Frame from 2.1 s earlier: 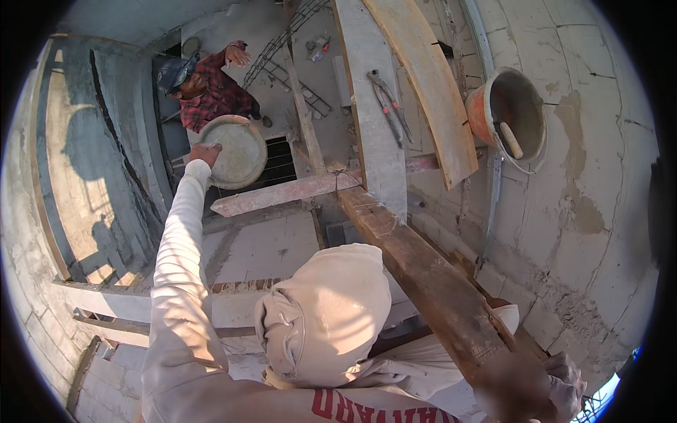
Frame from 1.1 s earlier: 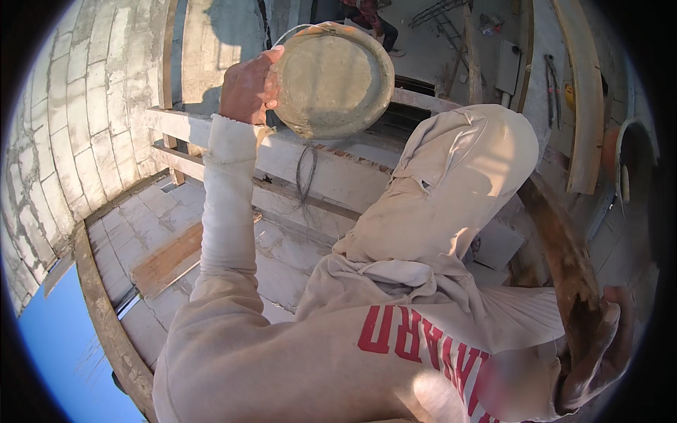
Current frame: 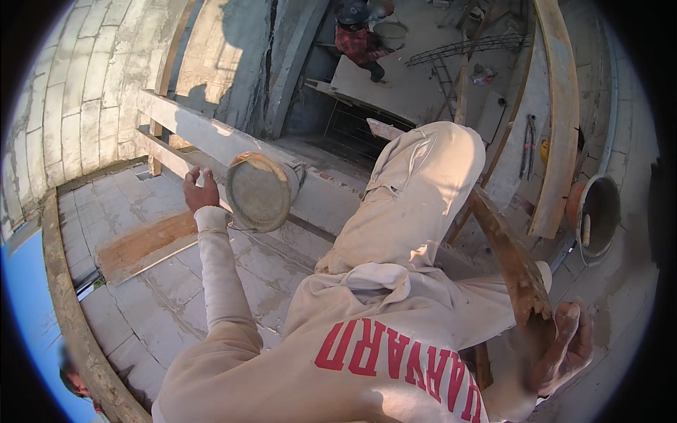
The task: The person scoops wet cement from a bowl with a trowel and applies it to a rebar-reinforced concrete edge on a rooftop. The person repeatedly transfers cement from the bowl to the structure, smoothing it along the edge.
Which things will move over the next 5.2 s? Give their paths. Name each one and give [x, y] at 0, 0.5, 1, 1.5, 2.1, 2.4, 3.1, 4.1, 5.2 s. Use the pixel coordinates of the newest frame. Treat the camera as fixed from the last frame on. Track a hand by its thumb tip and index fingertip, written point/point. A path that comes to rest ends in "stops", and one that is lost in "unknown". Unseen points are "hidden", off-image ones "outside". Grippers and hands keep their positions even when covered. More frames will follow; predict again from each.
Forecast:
bucket of wet cement: [390, 34] [390, 34] [420, 60] [443, 88] [524, 128] [588, 231] hidden hidden hidden
left hand: [207, 169]/[197, 170] [393, 99]/[385, 90] [401, 33]/[404, 38] [409, 41]/[410, 47] outside/[446, 8] unknown
right hand: [575, 311]/[571, 301] [578, 312]/[579, 301] [564, 308]/[593, 290] [568, 317]/[578, 305] [549, 304]/[574, 289] [549, 283]/[557, 278] unknown

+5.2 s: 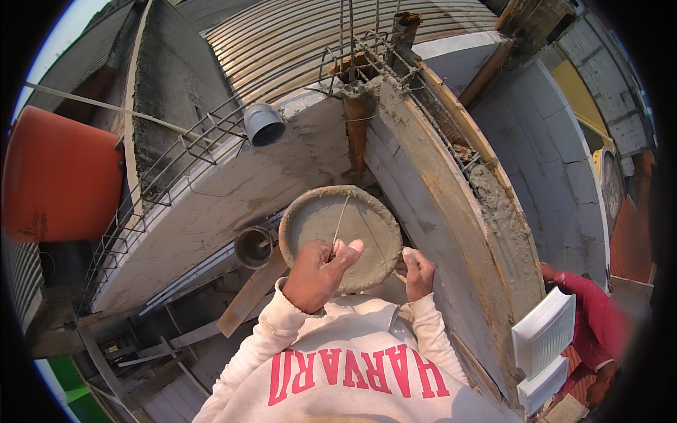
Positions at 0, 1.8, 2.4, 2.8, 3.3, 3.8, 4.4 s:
bucket of wet cement: [341, 237] [471, 126] [471, 126] [471, 126] [471, 126] [471, 126] [469, 111]
wooden-handled trowel: [263, 245] [263, 245] [263, 245] [264, 243] [268, 237] [464, 110] [508, 124]
left hand: [359, 245]/[337, 275] [240, 265]/[244, 264] [277, 257]/[277, 258] [265, 248]/[264, 248] [276, 261]/[271, 257] [363, 210]/[346, 158] [429, 104]/[425, 103]
right hand: [407, 252]/[401, 252] [412, 239]/[415, 231] [404, 267]/[416, 257] [403, 252]/[415, 246] [322, 262]/[327, 255] [442, 210]/[470, 186] [513, 134]/[529, 137]

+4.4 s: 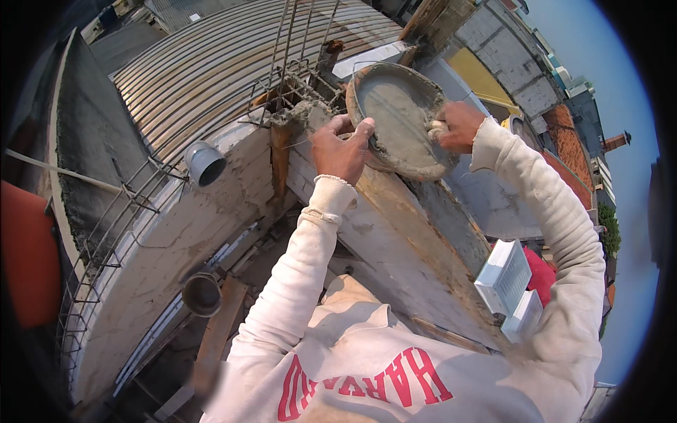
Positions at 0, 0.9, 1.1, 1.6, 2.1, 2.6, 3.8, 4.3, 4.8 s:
wooden-handled trowel: [432, 126] [438, 133] [445, 113] [367, 43] [403, 38] [438, 133] [397, 58] [338, 53] [454, 111]
left hand: [370, 122]/[363, 121] [371, 124]/[360, 120] [342, 141]/[338, 139] [128, 178]/[128, 173] [119, 176]/[117, 180] [122, 170]/[122, 184] [121, 175]/[119, 190] stops
right hand: [438, 133]/[451, 133] [463, 135]/[467, 152] [467, 111]/[466, 128] [387, 48]/[392, 41] [432, 46]/[436, 34] [441, 135]/[448, 129] [419, 57]/[423, 71] [359, 53]/[364, 43] [477, 113]/[479, 104]

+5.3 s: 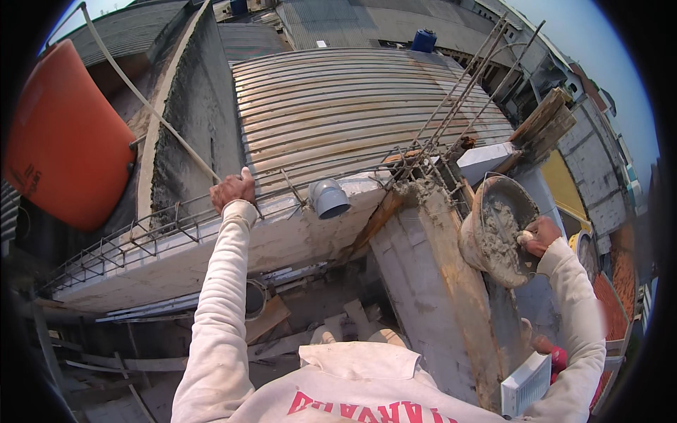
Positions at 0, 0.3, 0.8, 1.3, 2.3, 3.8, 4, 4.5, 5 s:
wooden-handled trowel: [519, 237] [510, 231] [514, 233] [516, 222] [461, 151] [422, 200] [421, 205] [418, 196] [410, 225]
right hand: [523, 239]/[526, 234] [517, 236]/[520, 234] [520, 237]/[529, 247] [534, 235]/[535, 249] [480, 152]/[483, 144] [423, 203]/[423, 213] [428, 204]/[422, 206] [427, 193]/[422, 191] [422, 232]/[407, 237]

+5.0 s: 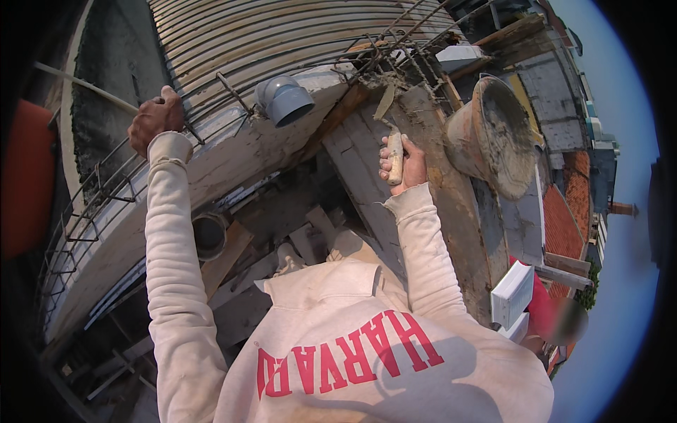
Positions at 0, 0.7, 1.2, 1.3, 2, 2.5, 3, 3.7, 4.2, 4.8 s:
bucket of wet cement: [493, 137] [493, 137] [494, 137] [496, 138] [328, 59] [282, 46] [297, 43] [302, 37] [294, 38] [310, 36]
wooden-handled trowel: [390, 127] [549, 185] [540, 160] [541, 157] [424, 16] outside [330, 52] [391, 18] [463, 72] [492, 49]
left hand: [168, 90]/[159, 105] [155, 86]/[152, 92] [487, 125]/[469, 124] [486, 117]/[470, 112] [255, 54]/[243, 48] [200, 41]/[197, 56] [229, 24]/[222, 48] [223, 12]/[218, 34] [212, 12]/[209, 34] outside/[226, 20]
right hand: [405, 135]/[386, 140] [546, 206]/[539, 207] [543, 155]/[539, 152] [546, 150]/[540, 151] [424, 32]/[414, 34] [398, 8]/[401, 3] [356, 58]/[344, 27] [440, 47]/[431, 36] [484, 92]/[487, 86] [521, 81]/[522, 56]

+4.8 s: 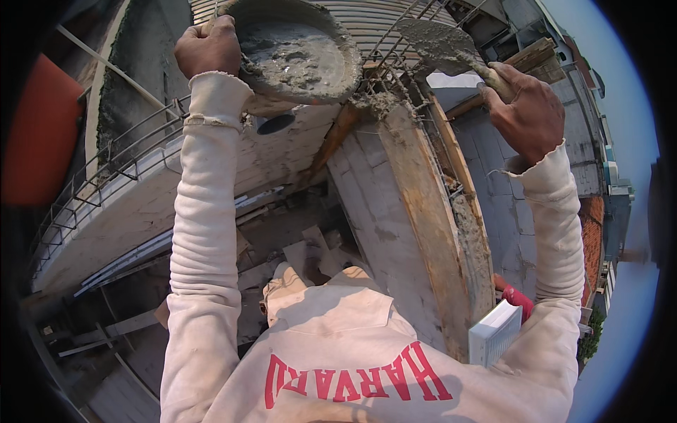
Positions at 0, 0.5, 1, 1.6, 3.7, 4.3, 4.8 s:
bucket of wet cement: [291, 53] [289, 64] [296, 63] [284, 53] [288, 70] [283, 58] [276, 58]
wooden-handled trowel: [460, 58] [330, 58] [333, 64] [312, 29] [306, 61] [347, 27] [447, 91]
left hand: [226, 18]/[219, 36] [218, 18]/[215, 19] [231, 8]/[226, 12] [220, 25]/[214, 43] [225, 20]/[226, 19] [216, 26]/[210, 45] [204, 35]/[199, 52]
right hand: [493, 89]/[495, 64] [345, 65]/[337, 43] [341, 74]/[343, 54] [357, 39]/[356, 34] [316, 68]/[313, 48] [386, 39]/[386, 36] [469, 105]/[470, 96]

